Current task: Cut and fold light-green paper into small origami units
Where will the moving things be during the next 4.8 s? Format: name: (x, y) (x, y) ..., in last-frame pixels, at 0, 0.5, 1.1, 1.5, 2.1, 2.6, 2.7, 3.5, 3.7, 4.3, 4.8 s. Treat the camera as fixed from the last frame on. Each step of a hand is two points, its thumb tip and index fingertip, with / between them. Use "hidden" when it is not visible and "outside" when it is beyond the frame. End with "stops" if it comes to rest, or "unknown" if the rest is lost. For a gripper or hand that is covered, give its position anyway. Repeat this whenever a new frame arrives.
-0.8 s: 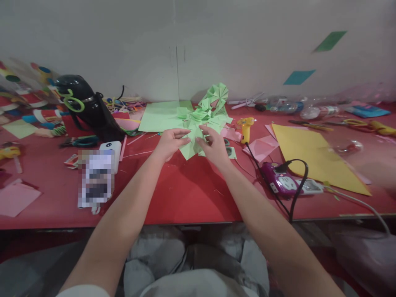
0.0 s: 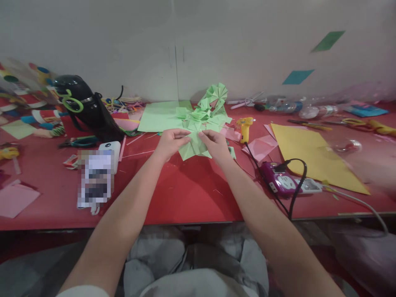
light-green paper square: (194, 145) (194, 148) (193, 154) (192, 154) (188, 153) (187, 152) (188, 152) (187, 142) (186, 141) (190, 144) (194, 147)
left hand: (193, 139)/(191, 134) (195, 142)/(194, 139) (199, 145)/(194, 143) (197, 141)/(193, 141) (193, 137)/(187, 141) (190, 136)/(184, 139) (190, 137)/(186, 140) (187, 133)/(184, 135) (185, 134)/(183, 135) (191, 132)/(188, 141) (195, 143)/(194, 138)
right hand: (198, 133)/(198, 137) (199, 134)/(198, 139) (196, 135)/(198, 141) (195, 138)/(198, 144) (192, 139)/(194, 146) (193, 138)/(194, 144) (193, 139)/(195, 145) (190, 142)/(195, 125) (185, 153)/(187, 130) (192, 140)/(194, 143) (193, 139)/(196, 138)

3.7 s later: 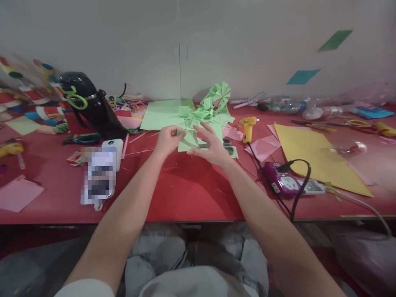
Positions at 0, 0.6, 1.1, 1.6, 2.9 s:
light-green paper square: (188, 140) (193, 143) (197, 146) (194, 149) (193, 143)
left hand: (188, 133)/(186, 134) (194, 131)/(190, 139) (198, 142)/(197, 137) (197, 138)/(195, 141) (195, 130)/(192, 134)
right hand: (188, 152)/(190, 129) (195, 139)/(196, 142) (196, 138)/(198, 137) (194, 139)/(195, 141) (196, 136)/(198, 137)

